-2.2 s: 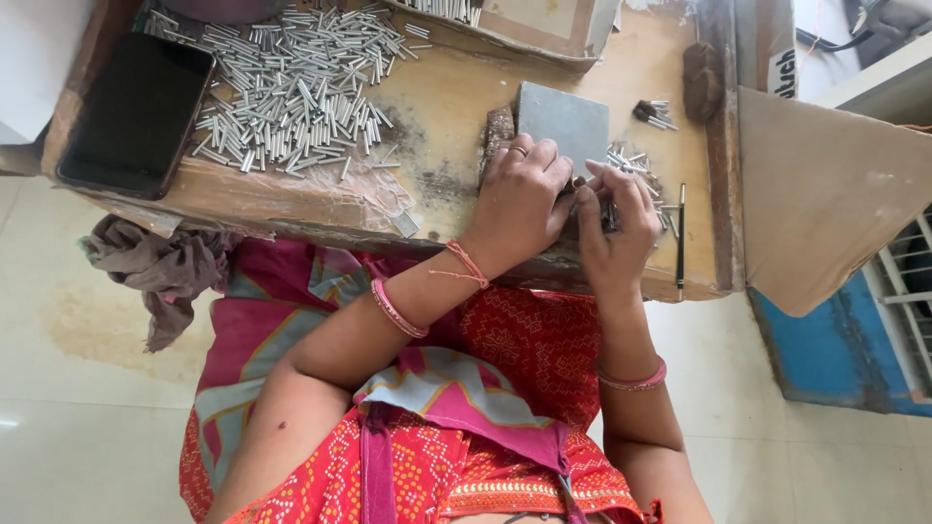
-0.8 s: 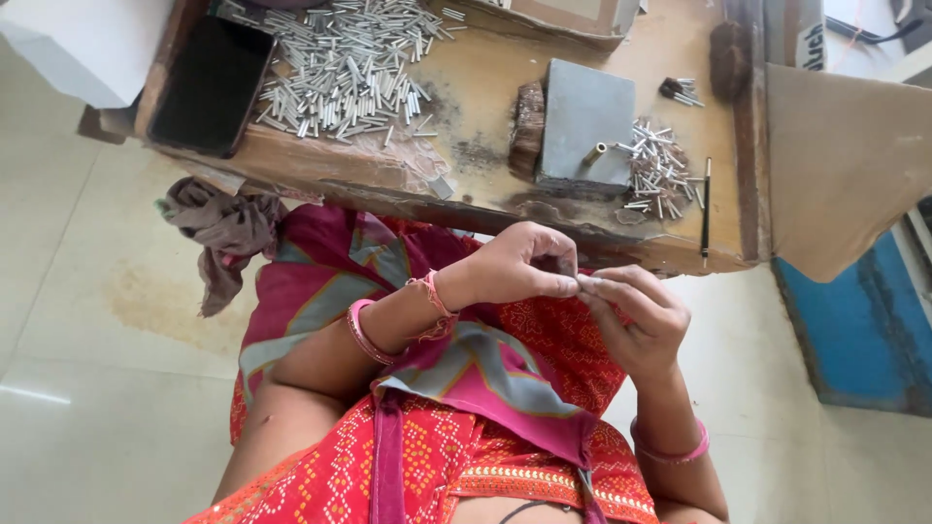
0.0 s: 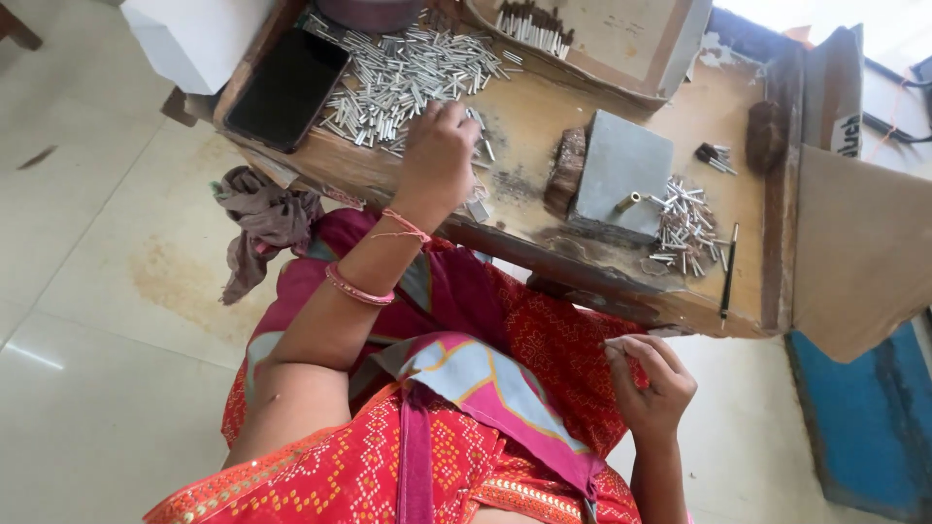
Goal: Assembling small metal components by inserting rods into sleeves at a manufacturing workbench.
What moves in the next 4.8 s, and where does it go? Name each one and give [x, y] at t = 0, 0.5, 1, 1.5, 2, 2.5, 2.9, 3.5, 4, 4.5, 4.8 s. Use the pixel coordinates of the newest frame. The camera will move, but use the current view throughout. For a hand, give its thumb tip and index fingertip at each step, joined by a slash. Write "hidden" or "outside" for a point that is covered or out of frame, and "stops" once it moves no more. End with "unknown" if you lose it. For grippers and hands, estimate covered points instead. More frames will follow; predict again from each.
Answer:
small silver metal sleeve: hidden hidden hidden hidden hidden [618, 282] [625, 299] [652, 325] [653, 320] hidden hidden
small tuft of brown bristles: [607, 344] [595, 325] [594, 276] [610, 287] [627, 298] [645, 310] [646, 322] [652, 329] hidden hidden hidden
left hand: [459, 149]/[467, 136] [472, 159]/[484, 146] [588, 255]/[601, 249] [606, 279]/[621, 268] [617, 317]/[637, 300] [615, 290]/[612, 280] [616, 293]/[608, 286] [646, 319]/[640, 314] [653, 321]/[648, 315] [654, 324]/[679, 311] [641, 318]/[672, 309]
right hand: [611, 346]/[616, 340] [601, 328]/[605, 321] [601, 286]/[603, 280] [629, 283]/[623, 278] [630, 320]/[626, 301] [658, 325]/[659, 316] [660, 330]/[663, 322] [666, 334]/[669, 328] [656, 333]/[659, 326] [646, 331]/[648, 324] [636, 327]/[636, 322]

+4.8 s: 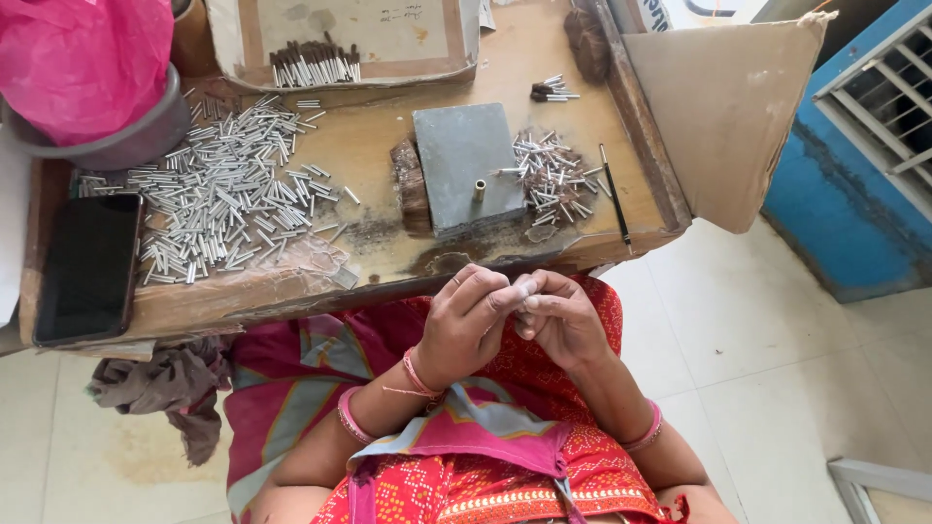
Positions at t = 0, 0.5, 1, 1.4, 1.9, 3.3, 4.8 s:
left hand: [510, 302]/[525, 285] [491, 296]/[511, 274] [489, 303]/[493, 293] [500, 300]/[489, 293] [500, 304]/[491, 303] [511, 307]/[499, 306] [518, 292]/[510, 291]

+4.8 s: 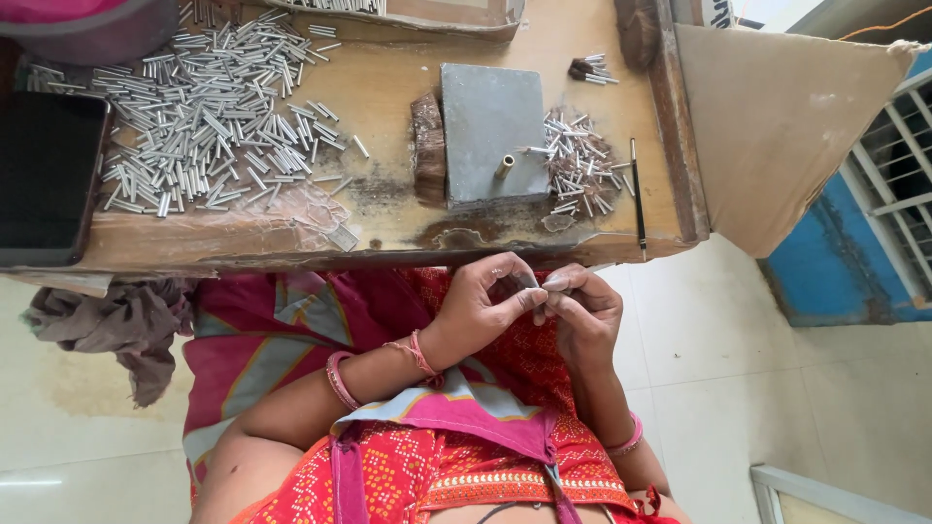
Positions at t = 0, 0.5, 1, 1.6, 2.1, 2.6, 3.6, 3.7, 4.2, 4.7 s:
small silver metal sleeve: [545, 291] [551, 303] [561, 308] [547, 301] stops
left hand: [541, 293]/[533, 291] [544, 305]/[537, 302] [552, 312]/[545, 306] [543, 293]/[530, 306] [547, 304]/[535, 305] [548, 308]/[536, 308] [542, 300]/[527, 306] stops
right hand: [557, 294]/[557, 287] [567, 307]/[566, 298] [570, 313]/[572, 306] [554, 313]/[556, 303] [557, 313]/[560, 301] stops

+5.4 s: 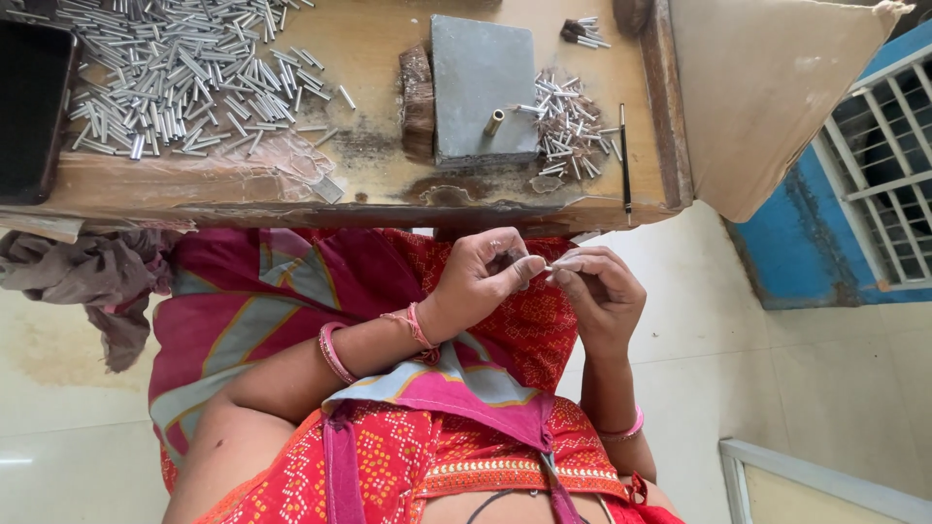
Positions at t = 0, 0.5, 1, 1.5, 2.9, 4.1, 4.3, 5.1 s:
right hand: [559, 271]/[563, 264] [551, 272]/[552, 268] [531, 277]/[528, 268] [531, 276]/[528, 268] [517, 283]/[514, 273] [558, 266]/[565, 259] [557, 271]/[567, 267] [548, 288]/[556, 282]

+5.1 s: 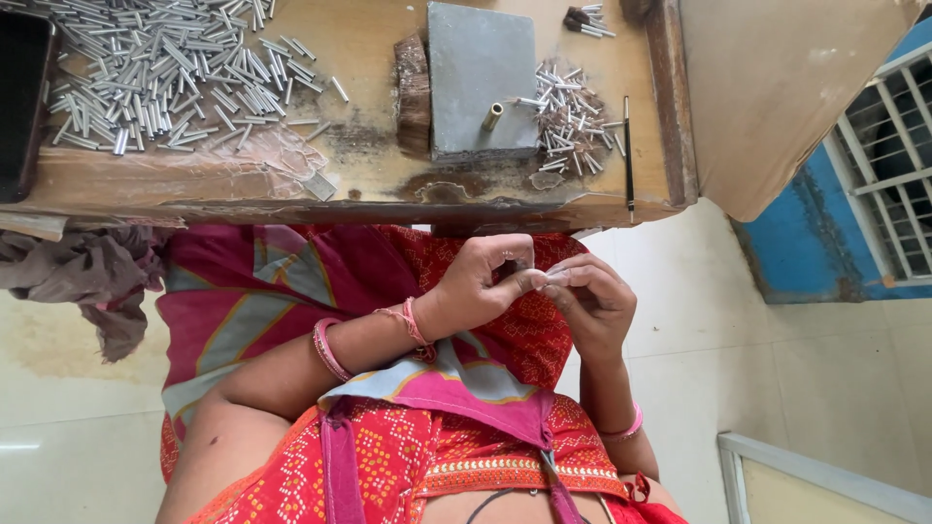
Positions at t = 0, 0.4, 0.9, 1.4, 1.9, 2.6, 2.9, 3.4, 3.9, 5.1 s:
small silver metal sleeve: [543, 281] [545, 280] [544, 270] [544, 261] [545, 252] hidden hidden hidden hidden hidden
small tuft of brown bristles: hidden hidden hidden hidden hidden hidden hidden hidden [432, 120] [464, 201]
left hand: [541, 278]/[523, 273] [539, 282]/[525, 273] [539, 272]/[525, 265] [534, 259]/[519, 260] [537, 251]/[522, 263] [461, 189]/[463, 118] [443, 124]/[424, 59] [413, 117]/[403, 92] [417, 130]/[414, 115] [401, 117]/[403, 39]
right hand: [545, 286]/[553, 281] [547, 284]/[554, 277] [551, 276]/[553, 269] [541, 263]/[540, 263] [545, 257]/[551, 250] [614, 151]/[617, 147] [524, 138]/[525, 138] [438, 146]/[434, 119] [442, 121]/[446, 109] [467, 204]/[469, 198]

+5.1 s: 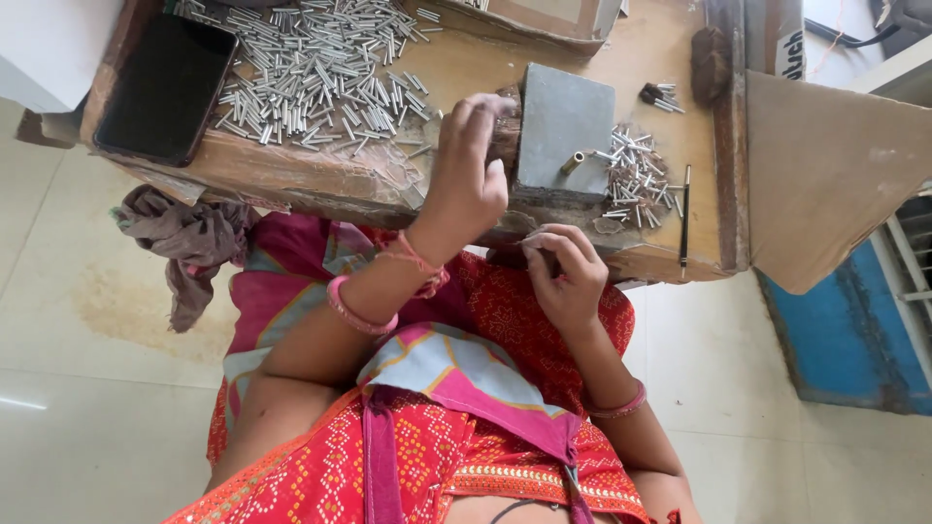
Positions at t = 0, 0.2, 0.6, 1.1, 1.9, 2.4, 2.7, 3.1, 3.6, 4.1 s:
small tuft of brown bristles: [529, 242] [554, 255] [567, 280] [583, 312] [588, 307] [597, 299] [597, 291] [645, 242] [606, 185] [580, 162]
left hand: [487, 163]/[503, 102] [512, 253]/[554, 228] [557, 303]/[570, 297] [572, 301]/[573, 297] [580, 307]/[578, 310] [588, 299]/[587, 301] [588, 295]/[586, 293] [573, 181]/[566, 151] [581, 184]/[571, 170] [576, 185]/[570, 164]
right hand: [531, 244]/[534, 240] [561, 261]/[558, 254] [575, 306]/[562, 301] [563, 315]/[576, 283] [581, 313]/[590, 301] [594, 309]/[611, 299] [602, 292]/[610, 287] [655, 228]/[654, 230] [612, 175]/[612, 172] [588, 167]/[590, 157]

